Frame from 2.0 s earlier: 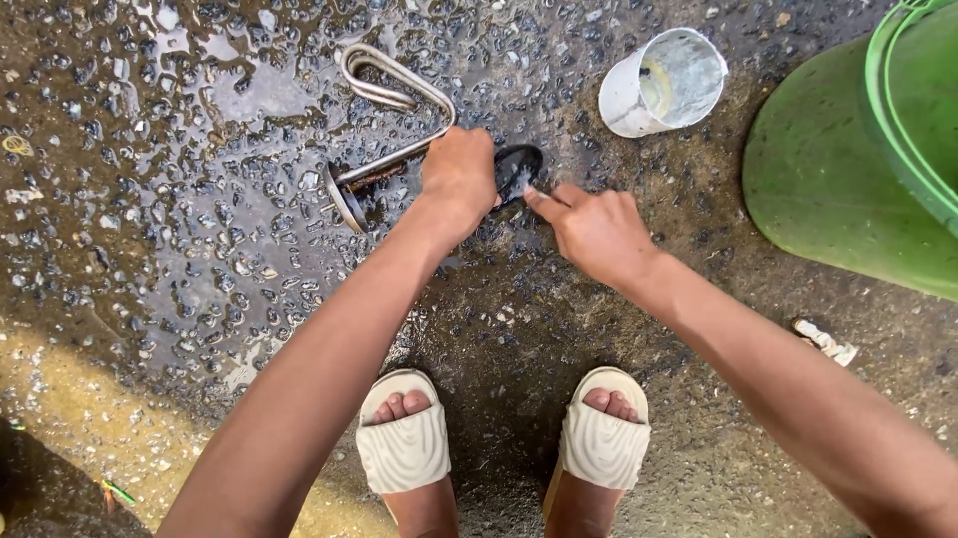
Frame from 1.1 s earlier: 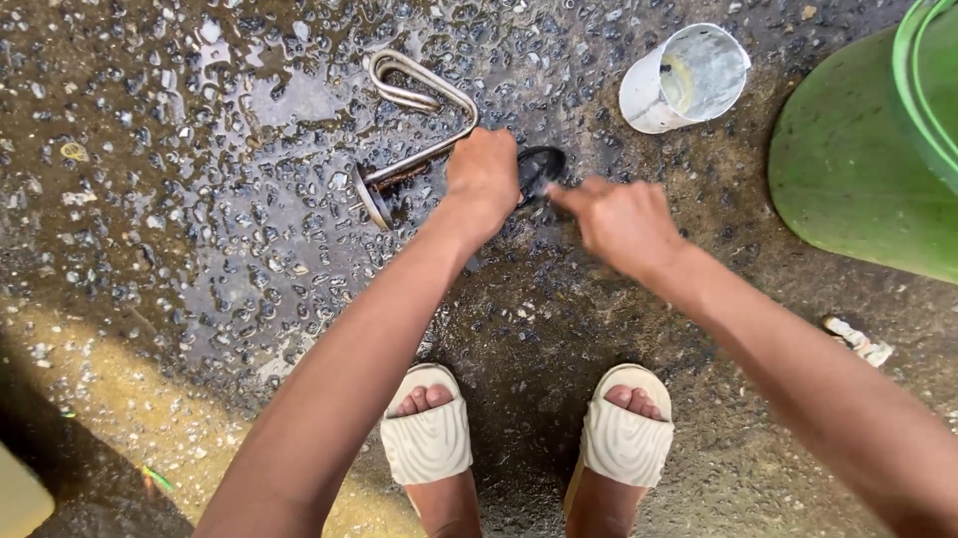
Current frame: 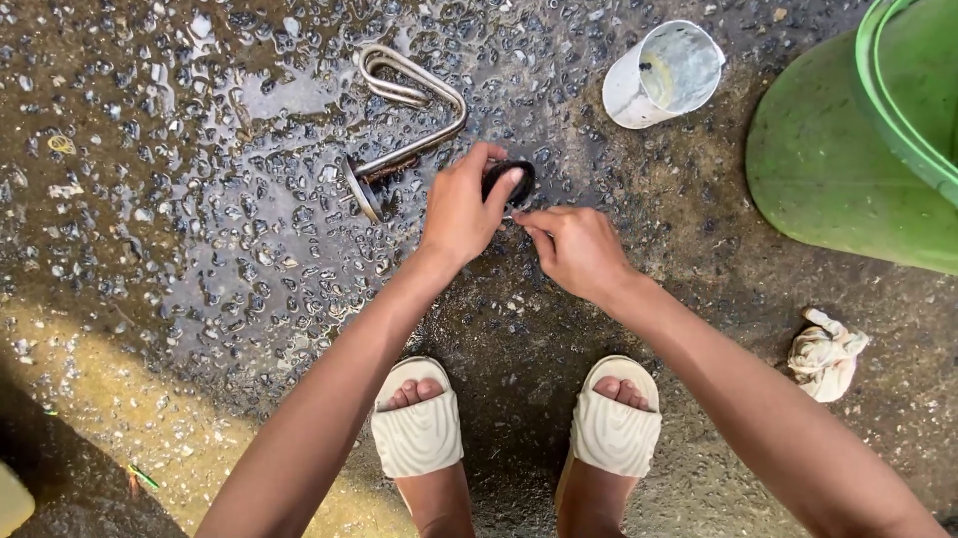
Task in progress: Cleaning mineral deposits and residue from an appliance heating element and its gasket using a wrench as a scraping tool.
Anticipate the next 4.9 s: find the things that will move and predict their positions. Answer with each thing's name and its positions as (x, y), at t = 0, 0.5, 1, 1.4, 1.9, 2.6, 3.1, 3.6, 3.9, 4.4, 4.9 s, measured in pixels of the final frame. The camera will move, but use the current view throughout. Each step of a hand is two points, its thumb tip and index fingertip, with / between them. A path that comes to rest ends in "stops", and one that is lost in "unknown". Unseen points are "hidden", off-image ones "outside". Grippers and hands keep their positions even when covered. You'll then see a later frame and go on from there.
small silver wrench: (512, 218) (535, 186) (547, 179) (544, 182) (545, 182) (532, 197) (533, 215) (513, 212) (524, 205) (523, 193) (525, 196)
left hand: (516, 179)/(505, 166) (489, 213)/(486, 201) (492, 205)/(487, 198) (486, 203)/(483, 198) (478, 200)/(483, 193) (484, 195)/(489, 189) (520, 207)/(510, 168) (511, 188)/(517, 157) (492, 213)/(515, 156) stops
right hand: (540, 234)/(521, 231) (562, 209)/(538, 207) (564, 202)/(543, 202) (576, 196)/(552, 198) (565, 201)/(540, 198) (572, 203)/(549, 200) (562, 230)/(540, 228) (552, 222)/(528, 223) (556, 215)/(530, 215) (562, 192)/(538, 195) (562, 182)/(539, 191)

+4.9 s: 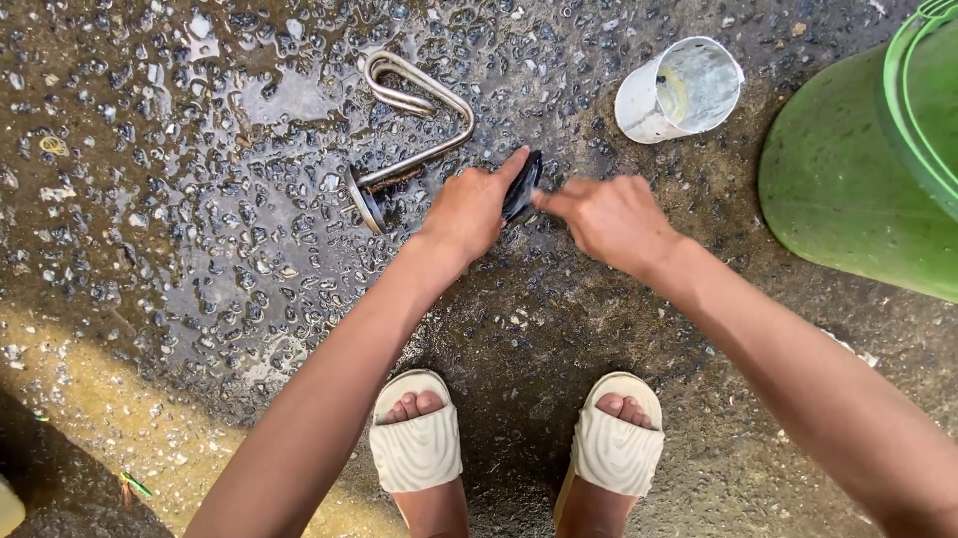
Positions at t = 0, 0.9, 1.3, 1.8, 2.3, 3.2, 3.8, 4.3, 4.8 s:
black rubber gasket ring: (522, 187) (524, 198) (527, 194) (531, 190) (528, 206) (530, 186) (528, 183) (529, 192) (505, 200)
small silver wrench: (533, 197) (539, 203) (549, 191) (551, 186) (524, 227) (538, 213) (536, 198) (547, 188) (522, 217)
left hand: (495, 219)/(522, 154) (492, 217)/(509, 178) (500, 216)/(498, 183) (502, 213)/(499, 181) (515, 216)/(503, 186) (532, 195)/(516, 200) (532, 190)/(517, 187) (530, 190)/(512, 189) (501, 199)/(503, 165)
right hand: (571, 184)/(548, 192) (569, 229)/(550, 221) (572, 213)/(548, 212) (572, 206)/(553, 207) (559, 244)/(538, 240) (571, 227)/(547, 229) (573, 213)/(551, 217) (584, 198)/(560, 200) (559, 231)/(534, 232)

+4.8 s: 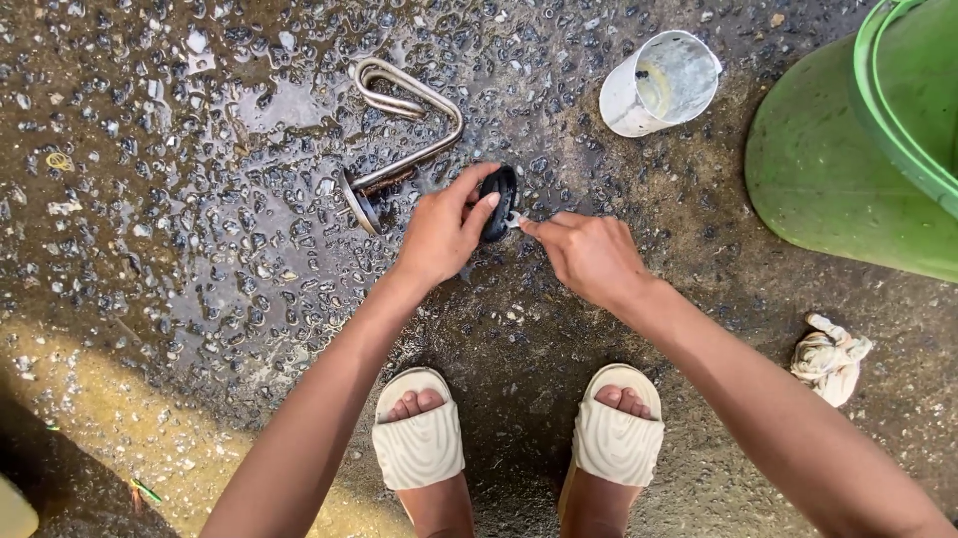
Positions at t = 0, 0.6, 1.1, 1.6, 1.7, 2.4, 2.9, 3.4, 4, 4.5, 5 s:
black rubber gasket ring: (497, 203) (521, 203) (518, 202) (519, 208) (515, 210) (509, 199) (517, 204) (518, 212) (528, 181) (583, 156) (601, 126)
small silver wrench: (515, 220) (514, 228) (530, 198) (537, 190) (524, 206) (510, 228) (530, 207) (542, 211) (645, 130) (648, 43) outside
left hand: (493, 203)/(494, 169) (512, 197)/(525, 172) (516, 202)/(526, 177) (514, 197)/(527, 179) (515, 196)/(526, 189) (494, 223)/(488, 199) (504, 217)/(500, 192) (505, 214)/(499, 193) (489, 150)/(494, 150) (507, 90)/(551, 94) (533, 184)/(549, 88)
right hand: (552, 232)/(528, 233) (555, 218)/(529, 220) (563, 221)/(540, 220) (566, 210)/(539, 211) (564, 218)/(537, 217) (541, 252)/(520, 242) (564, 223)/(539, 222) (575, 232)/(551, 234) (646, 160)/(613, 166) (626, 104)/(606, 86) (708, 7)/outside

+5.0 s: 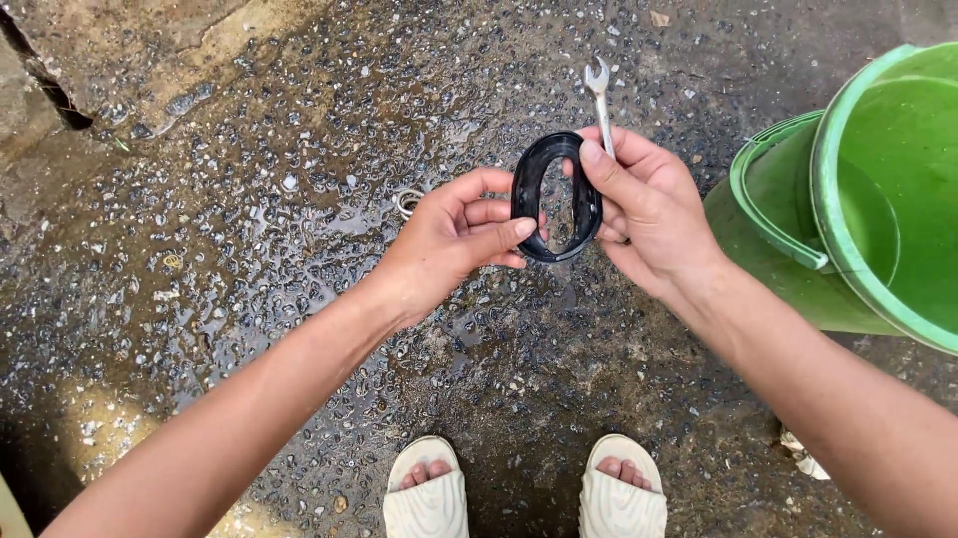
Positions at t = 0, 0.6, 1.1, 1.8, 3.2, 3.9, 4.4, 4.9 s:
black rubber gasket ring: (555, 197) (564, 159) (599, 109) (543, 133) (519, 185) (535, 190) (552, 181) (519, 251)
small silver wrench: (603, 120) (642, 100) (700, 53) (637, 107) (581, 160) (604, 142) (620, 136) (629, 212)
left hand: (524, 226)/(530, 184) (501, 173)/(491, 126) (539, 153)/(533, 122) (485, 164)/(464, 134) (472, 155)/(514, 119) (465, 150)/(514, 154) (513, 189)/(526, 168) (491, 228)/(504, 204)
right hand: (589, 145)/(575, 138) (643, 126)/(616, 96) (684, 59)/(658, 68) (612, 113)/(612, 100) (536, 214)/(557, 201) (583, 179)/(578, 166) (601, 160)/(591, 150) (644, 220)/(618, 240)

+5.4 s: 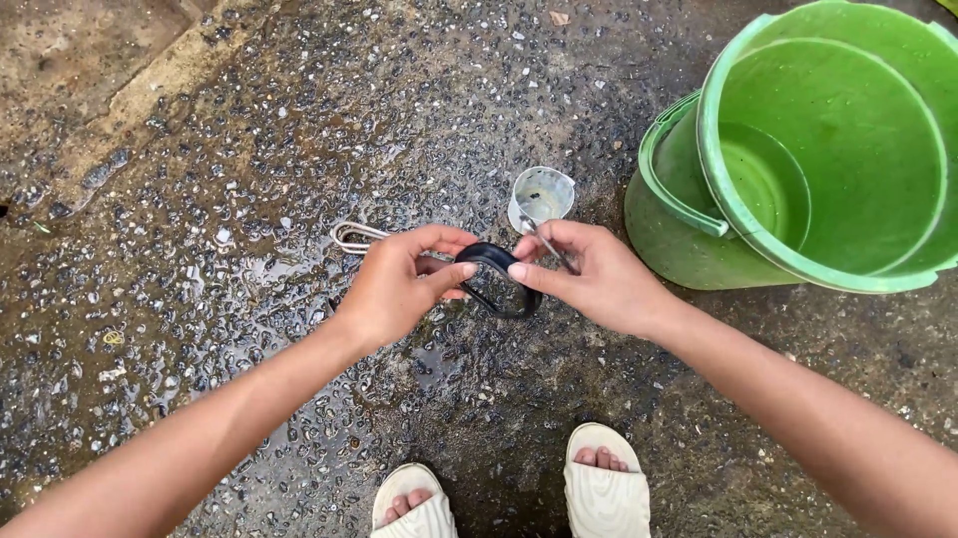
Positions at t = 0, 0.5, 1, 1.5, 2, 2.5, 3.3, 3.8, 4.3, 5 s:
black rubber gasket ring: (495, 279) (792, 177) (765, 171) (768, 171) (770, 170) (697, 136) (438, 225) (431, 211) (410, 178) (404, 192)
small silver wrench: (549, 247) (839, 124) (816, 124) (799, 124) (785, 123) (740, 93) (482, 201) (495, 170) (462, 147) (444, 151)
left hand: (466, 273)/(475, 239) (487, 302)/(500, 272) (417, 364)/(429, 349) (401, 375)/(417, 362) (408, 360)/(429, 345) (412, 292)/(413, 255) (404, 200)/(404, 209) (382, 196)/(387, 193) (373, 198)/(364, 171) (378, 187)/(395, 172)
right hand: (524, 274)/(520, 257) (808, 163)/(792, 172) (766, 194)/(782, 195) (742, 192)/(741, 201) (768, 149)/(766, 155) (690, 125)/(697, 93) (470, 235)/(453, 217) (463, 197)/(463, 187) (446, 168)/(442, 145) (435, 177)/(417, 164)

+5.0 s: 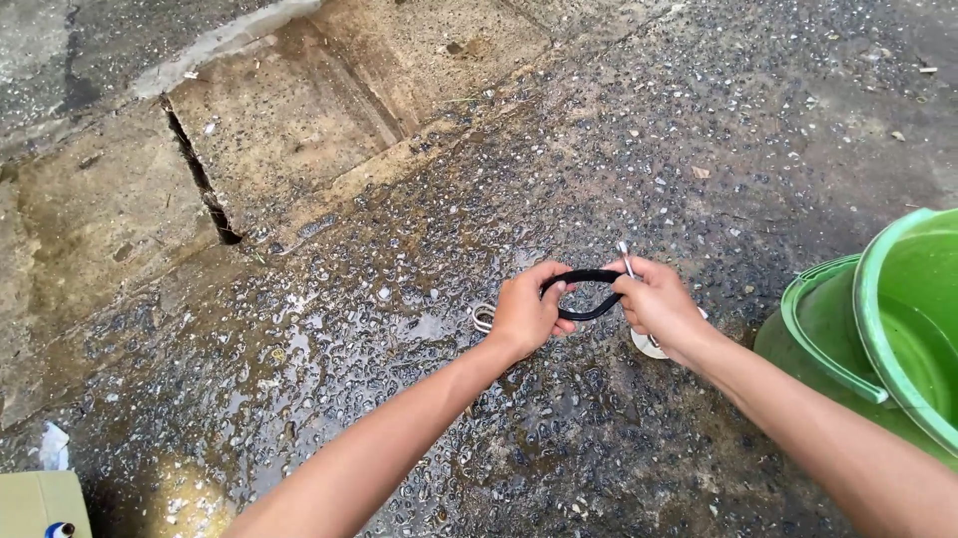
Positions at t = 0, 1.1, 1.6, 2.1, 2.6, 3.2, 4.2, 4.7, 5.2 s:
black rubber gasket ring: (581, 293) (588, 298) (589, 303) (593, 309) (577, 329) (577, 318) (573, 293) (589, 305) (584, 306)
small silver wrench: (629, 267) (634, 280) (634, 282) (612, 277) (623, 285) (624, 283) (629, 275) (639, 272) (641, 272)
left hand: (558, 284)/(574, 276) (577, 311)/(578, 280) (584, 321)/(582, 303) (584, 329)/(573, 321) (592, 330)/(584, 319) (601, 329)/(590, 295) (587, 291)/(591, 300) (598, 292)/(584, 280) (587, 288)/(586, 292)
right hand: (616, 286)/(601, 273) (609, 294)/(611, 302) (607, 297)/(605, 297) (603, 280)/(610, 324) (604, 289)/(598, 305) (601, 295)/(594, 291) (603, 281)/(597, 274) stops

